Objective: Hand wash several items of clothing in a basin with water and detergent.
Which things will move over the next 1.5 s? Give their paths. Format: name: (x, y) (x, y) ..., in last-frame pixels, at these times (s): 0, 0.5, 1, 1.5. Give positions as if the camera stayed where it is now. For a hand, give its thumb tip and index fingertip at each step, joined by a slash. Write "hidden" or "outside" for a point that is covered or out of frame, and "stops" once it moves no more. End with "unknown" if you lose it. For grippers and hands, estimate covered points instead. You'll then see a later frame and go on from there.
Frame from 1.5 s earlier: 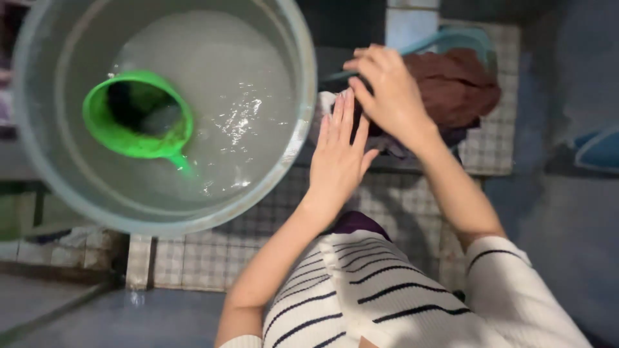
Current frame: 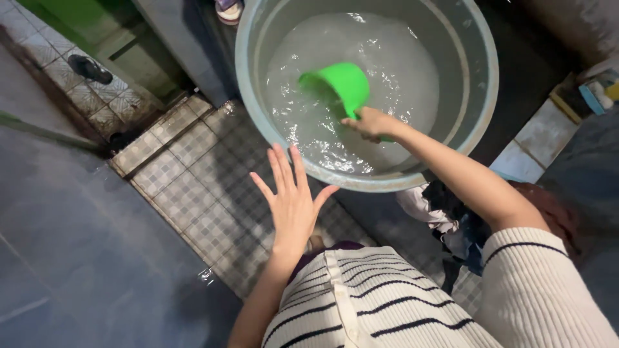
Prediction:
green plastic water dipper: (339, 87) (331, 57) (223, 121) (237, 187)
left hand: (340, 188)/(294, 148) (313, 188)/(257, 156) (262, 217)/(213, 197) (230, 250)/(184, 241)
right hand: (345, 123)/(358, 118) (364, 110)/(374, 100) (316, 168)/(311, 155) (280, 204)/(280, 200)

